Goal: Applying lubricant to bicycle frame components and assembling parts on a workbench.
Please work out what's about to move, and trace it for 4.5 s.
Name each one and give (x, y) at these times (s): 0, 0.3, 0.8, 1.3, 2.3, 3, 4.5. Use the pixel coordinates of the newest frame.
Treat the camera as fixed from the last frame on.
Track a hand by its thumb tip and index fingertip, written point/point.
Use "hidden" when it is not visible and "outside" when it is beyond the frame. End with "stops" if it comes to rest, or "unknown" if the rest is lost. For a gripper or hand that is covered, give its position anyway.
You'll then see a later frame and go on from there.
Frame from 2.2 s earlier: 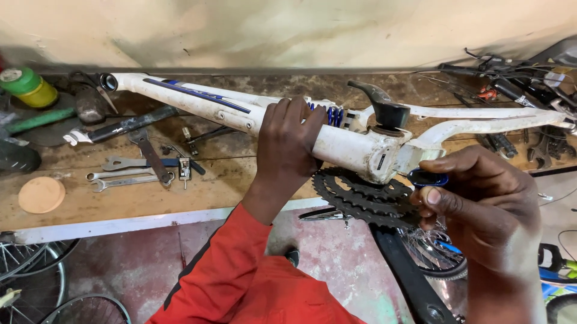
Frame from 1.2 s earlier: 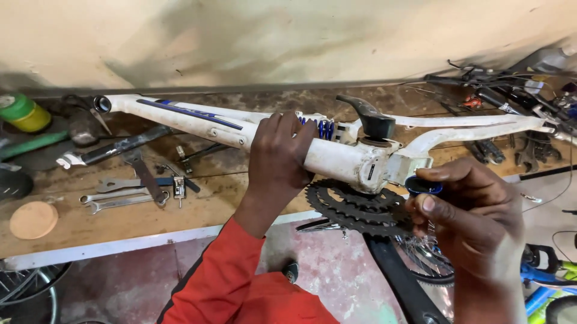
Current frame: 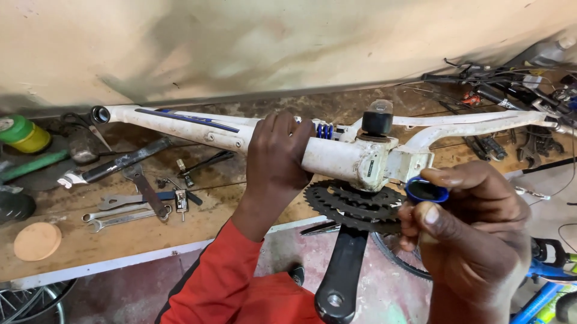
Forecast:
blue bottle cap: (426, 191) (445, 190) (435, 189) (445, 189) (452, 177) (445, 167) (445, 151)
right hand: (426, 209)/(434, 181) (443, 204)/(453, 180) (434, 203)/(440, 180) (442, 204)/(451, 181) (454, 193)/(454, 170) (447, 180)/(446, 159) (444, 163)/(448, 143)

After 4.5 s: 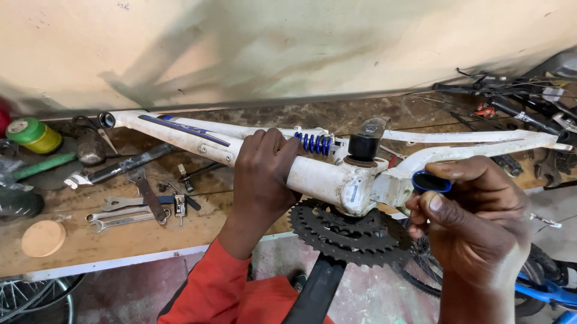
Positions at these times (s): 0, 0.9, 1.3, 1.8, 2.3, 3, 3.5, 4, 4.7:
white bicycle frame with crankset: (311, 176) (313, 164) (313, 158) (314, 146) (314, 135) (321, 130) (341, 115) (383, 107) (523, 64)
blue bottle cap: (431, 183) (427, 171) (428, 152) (434, 131) (437, 113) (441, 104) (490, 79) outside outside
left hand: (289, 167)/(290, 157) (287, 160)/(293, 144) (287, 151)/(294, 138) (288, 144)/(295, 126) (293, 141)/(297, 120) (306, 154)/(330, 119) (323, 142)/(355, 107) (370, 137)/(371, 115) (500, 125)/(518, 62)
right hand: (429, 195)/(435, 174) (423, 182)/(431, 162) (424, 164)/(430, 147) (427, 142)/(435, 124) (432, 124)/(440, 109) (434, 115)/(443, 100) (479, 89)/(496, 71) outside outside

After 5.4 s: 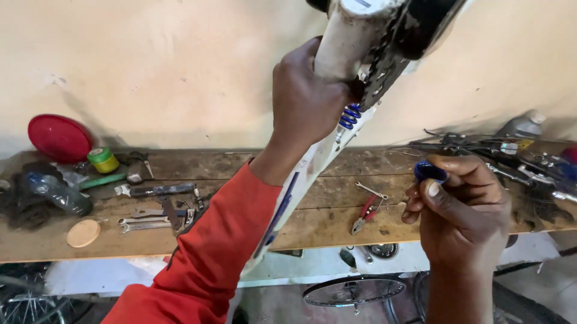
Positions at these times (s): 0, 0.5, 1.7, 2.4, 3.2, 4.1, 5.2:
white bicycle frame with crankset: (347, 81) (358, 70) (326, 107) (282, 96) (278, 97) (271, 90) (263, 119)
blue bottle cap: (430, 173) (443, 183) (433, 142) (360, 98) (348, 87) (335, 96) (318, 131)
left hand: (351, 82)/(343, 74) (400, 86)/(367, 84) (356, 67)/(329, 64) (317, 72)/(309, 85) (320, 86)/(301, 76) (279, 99)/(254, 66) (264, 125)/(246, 92)
right hand: (427, 187)/(438, 171) (441, 197)/(451, 178) (434, 149)/(437, 137) (358, 103)/(362, 94) (345, 91)/(350, 84) (332, 101)/(336, 94) (318, 137)/(321, 130)

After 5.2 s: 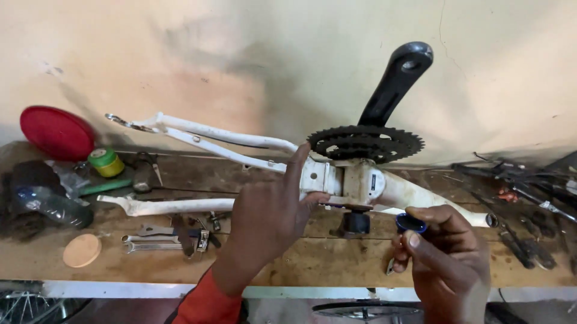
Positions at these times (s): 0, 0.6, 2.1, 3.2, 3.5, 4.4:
white bicycle frame with crankset: (325, 184) (324, 213) (306, 249) (308, 247) (306, 246) (303, 241)
blue bottle cap: (411, 224) (391, 274) (383, 308) (376, 302) (377, 298) (371, 291)
left hand: (325, 194)/(303, 143) (327, 228)/(300, 174) (319, 266)/(296, 214) (318, 264)/(297, 211) (320, 263)/(297, 208) (318, 260)/(295, 203)
right hand: (412, 235)/(414, 221) (390, 284)/(394, 266) (382, 321)/(387, 299) (373, 312)/(380, 295) (371, 308)/(382, 291) (365, 299)/(377, 282)

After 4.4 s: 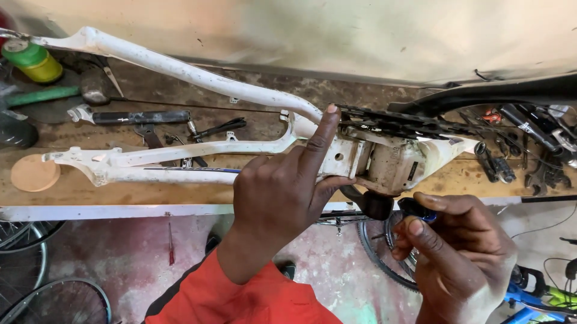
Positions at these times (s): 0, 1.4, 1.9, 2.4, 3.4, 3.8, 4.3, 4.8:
white bicycle frame with crankset: (339, 158) (348, 159) (338, 145) (333, 79) (338, 49) (337, 51) (339, 51) (336, 44)
blue bottle cap: (417, 211) (430, 196) (456, 202) (428, 197) (428, 190) (422, 181) (427, 181) (435, 192)
left hand: (355, 180)/(331, 112) (356, 176)/(334, 108) (358, 165)/(334, 94) (372, 58)/outside (367, 56)/outside (439, 30)/outside (414, 19)/outside (404, 10)/outside
right hand: (411, 219)/(423, 201) (429, 207)/(440, 186) (452, 216)/(465, 197) (426, 211)/(433, 191) (422, 201)/(429, 182) (418, 193)/(428, 175) (424, 193)/(433, 174) (428, 206)/(440, 185)

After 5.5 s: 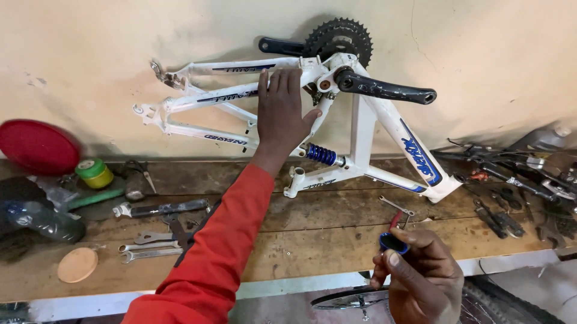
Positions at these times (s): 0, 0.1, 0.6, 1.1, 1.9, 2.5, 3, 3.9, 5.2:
blue bottle cap: (394, 243) (390, 242) (352, 236) (322, 246) (214, 238) (48, 218) outside (35, 193) hidden
clear plastic bottle: (49, 221) (49, 221) (49, 221) (49, 221) (49, 221) (49, 221) (57, 211) (78, 207) (153, 237)
left hand: (319, 110)/(300, 76) (316, 108)/(295, 69) (281, 144)/(250, 104) (258, 148)/(231, 109) (184, 271)/(159, 244) (33, 231)/outside (46, 214)/(28, 201) (51, 209)/(37, 193) (135, 243)/(123, 223)
right hand: (391, 255)/(397, 239) (389, 253)/(393, 238) (350, 248)/(358, 233) (317, 259)/(328, 244) (215, 250)/(219, 234) (44, 227)/(52, 215) outside (27, 198)/(34, 187) (118, 233)/(111, 237)

